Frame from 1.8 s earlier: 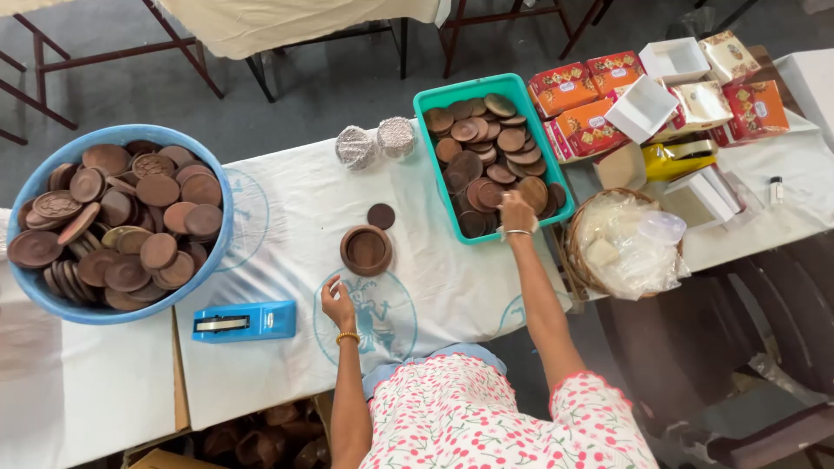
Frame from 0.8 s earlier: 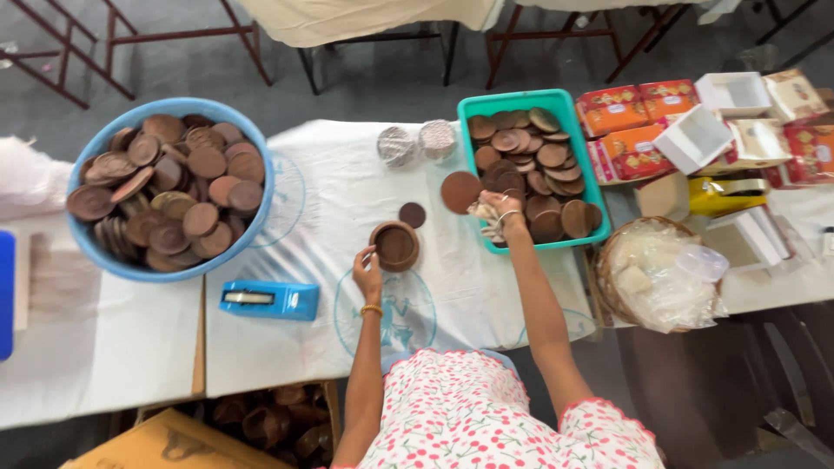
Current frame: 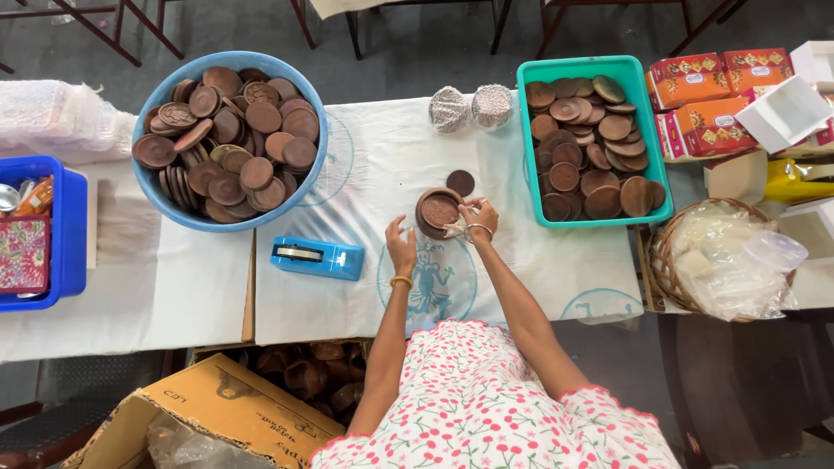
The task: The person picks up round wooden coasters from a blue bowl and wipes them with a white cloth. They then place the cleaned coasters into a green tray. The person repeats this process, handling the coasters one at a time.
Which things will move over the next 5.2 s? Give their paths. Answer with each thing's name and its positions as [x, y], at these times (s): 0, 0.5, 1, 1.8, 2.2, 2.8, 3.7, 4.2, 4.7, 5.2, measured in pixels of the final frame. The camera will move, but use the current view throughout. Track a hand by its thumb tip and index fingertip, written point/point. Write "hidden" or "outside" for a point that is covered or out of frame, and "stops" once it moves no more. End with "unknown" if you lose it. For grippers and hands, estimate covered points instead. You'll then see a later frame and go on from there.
round wooden coaster holder: [440, 212] [437, 207] [440, 204] [438, 214] [442, 215] [436, 213] [456, 212] [466, 215] [456, 190] [465, 196]
off-white wiping cloth: [457, 227] [449, 228] [448, 222] [468, 245] [466, 244] [489, 242] [485, 241] [485, 246] [486, 228] [481, 224]
reddish-brown wooden coaster: [440, 211] [436, 206] [440, 203] [441, 214] [443, 214] hidden hidden hidden [456, 184] [461, 180]
left hand: [412, 228]/[404, 214] [430, 225]/[433, 206] [433, 230]/[408, 201] [437, 216]/[418, 198] [438, 218]/[412, 208] [405, 196]/[437, 184] [443, 195]/[448, 184] [454, 203]/[434, 190] [426, 192]/[441, 176] [426, 185]/[454, 174]
right hand: [459, 205]/[468, 203] [436, 226]/[454, 197] [433, 227]/[456, 206] [459, 222]/[463, 217] [463, 210]/[460, 218] [449, 239]/[442, 221] [470, 230]/[471, 198] [471, 227]/[477, 201] [481, 192]/[484, 176] [462, 216]/[474, 186]

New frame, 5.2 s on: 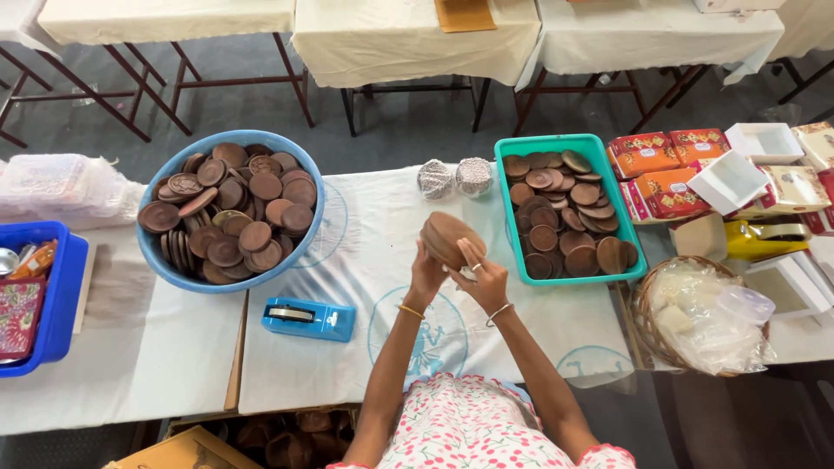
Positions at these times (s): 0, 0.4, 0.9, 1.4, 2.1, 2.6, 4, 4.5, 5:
round wooden coaster holder: [452, 242] [469, 227] [472, 224] [453, 260] [442, 265] stops
off-white wiping cloth: [469, 275] [476, 267] [477, 267] [467, 281] [503, 275] [490, 319] [489, 332] stops
reddish-brown wooden coaster: [450, 235] [454, 232] [457, 230] [407, 254] [496, 239] [568, 231] stops
left hand: [417, 240]/[443, 231] [449, 242]/[437, 230] [456, 236]/[444, 222] [393, 254]/[389, 250] [420, 277]/[415, 266] [352, 248]/[349, 240] [327, 199]/[304, 180] [314, 190]/[292, 169] [278, 185]/[251, 163]
right hand: [451, 269]/[461, 240] [466, 244]/[489, 222] [470, 241]/[493, 218] [470, 256]/[469, 262] [507, 246]/[507, 249] [486, 294]/[482, 295] [487, 307]/[482, 312] [487, 310]/[483, 314] [491, 315]/[487, 318]

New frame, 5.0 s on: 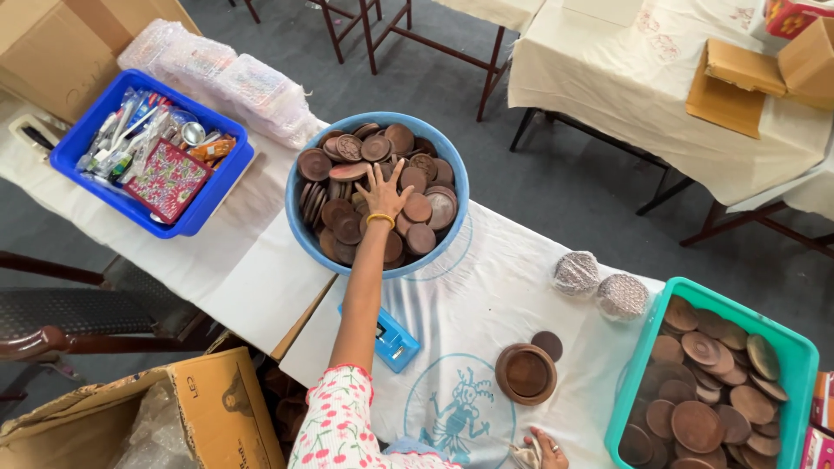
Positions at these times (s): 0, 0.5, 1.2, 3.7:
dark brown wooden coaster: hidden [368, 170] [441, 250] [476, 339]
left hand: [412, 186]/[400, 154] [367, 167]/[360, 159] [426, 264]/[437, 249] [325, 157]/[322, 154]
right hand: [537, 427]/[532, 426] [538, 426]/[531, 424] [502, 311]/[483, 300] [480, 343]/[489, 335]

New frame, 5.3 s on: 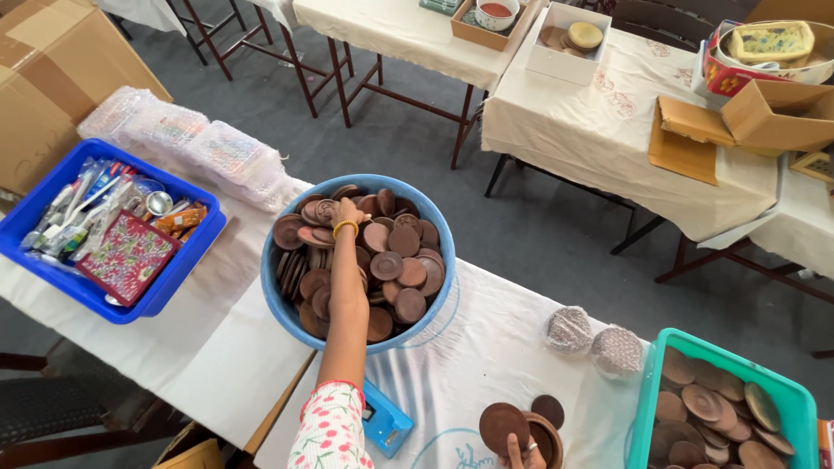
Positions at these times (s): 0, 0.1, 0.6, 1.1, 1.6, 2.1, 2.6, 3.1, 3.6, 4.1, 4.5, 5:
round wooden coaster holder: [540, 443] [540, 443] [540, 443] [540, 443] [540, 443] [516, 431] [516, 415] [516, 415] [516, 415] [517, 415] [523, 410] [528, 410]
dark brown wooden coaster: hidden [504, 426] [512, 415] [508, 374] [573, 456] outside outside outside [560, 459] [559, 453] [578, 465] [538, 410]
rimmed reddish wooden coaster: hidden hidden [364, 182] [460, 324] [493, 404] [516, 415] [513, 410] [518, 415] [521, 412] [521, 412] [521, 412] hidden
left hand: [369, 211]/[345, 198] [372, 212]/[357, 203] [351, 183]/[344, 178] [444, 324]/[449, 320] [481, 402]/[480, 394] [508, 415]/[504, 396] [507, 405]/[500, 397] [511, 409]/[502, 392] [498, 392]/[480, 371] [500, 409]/[492, 386] stops

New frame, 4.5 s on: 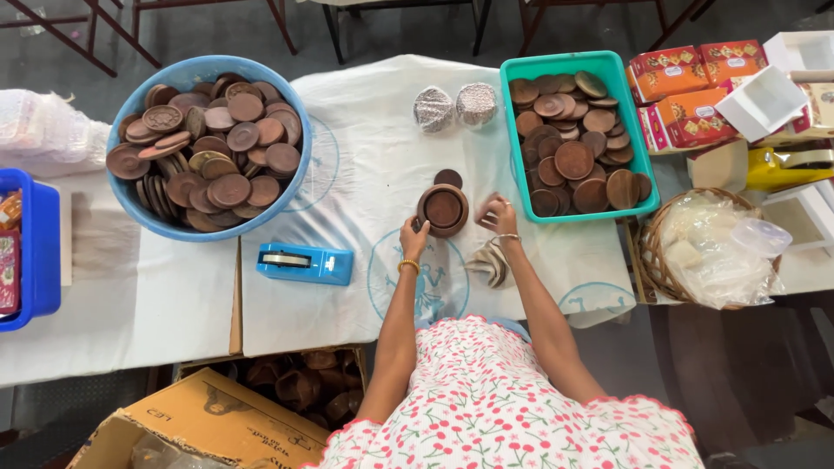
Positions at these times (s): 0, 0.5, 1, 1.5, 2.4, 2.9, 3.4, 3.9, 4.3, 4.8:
dark brown wooden coaster: [491, 214] [449, 199] stops
ringed brown wooden coaster: hidden hidden hidden hidden hidden [469, 128] [431, 208] [425, 231] [465, 218] [545, 197]
olive-brown wooden coaster: hidden hidden hidden hidden hidden hidden hidden hidden [591, 112] [617, 115]
left hand: [429, 219]/[416, 212] [429, 218]/[420, 212] [430, 219]/[422, 212] [439, 216]/[421, 191] [447, 236]/[454, 207] [445, 202]/[440, 196] [434, 201]/[431, 196] [434, 215]/[430, 214] [478, 203]/[472, 197] [540, 200]/[524, 174]
right hand: [484, 210]/[497, 196] [465, 190]/[464, 187] [449, 222]/[449, 212] [460, 219]/[457, 205] [570, 134]/[583, 128] [489, 131]/[490, 132] [481, 192]/[484, 181] [581, 156]/[608, 140] [597, 119]/[596, 119] [623, 129]/[620, 128]

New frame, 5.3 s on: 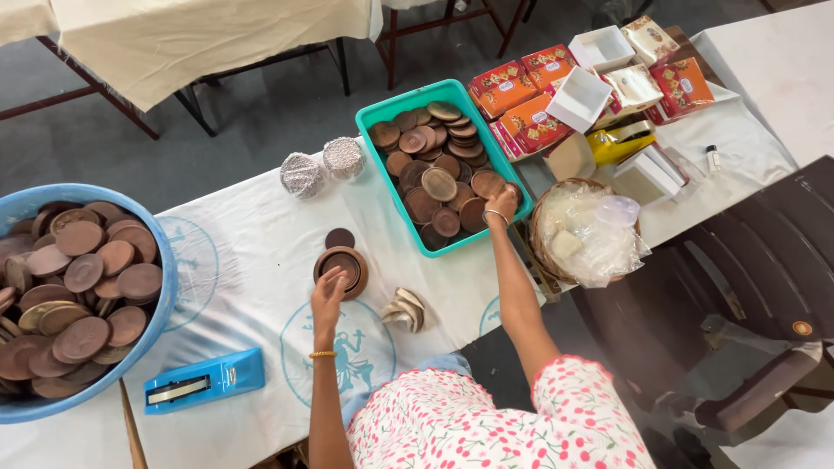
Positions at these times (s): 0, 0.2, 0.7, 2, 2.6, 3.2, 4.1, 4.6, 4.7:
round wooden coaster holder: [340, 272] [340, 272] [340, 272] [340, 272] [340, 272] [336, 277] [350, 251] [353, 253] [350, 260]
light orange-brown wooden coaster: [487, 184] [484, 187] [445, 175] stops
smooth brown wooden coaster: hidden hidden hidden [342, 268] [335, 269] [333, 273] [319, 295] [299, 295] [304, 300]
left hand: [344, 279]/[340, 268] [325, 291]/[322, 282] [322, 290]/[321, 281] [338, 298]/[317, 276] [351, 307]/[323, 277] [312, 282]/[311, 279] [313, 295]/[314, 271] [320, 292]/[291, 283] [328, 294]/[295, 285]
right hand: [488, 191]/[504, 183] [492, 191]/[499, 203] [480, 208]/[483, 192] [350, 267]/[359, 253] [376, 271]/[381, 258] [350, 264]/[358, 258] [366, 254]/[383, 238] [374, 252]/[384, 249] [372, 271]/[386, 258]

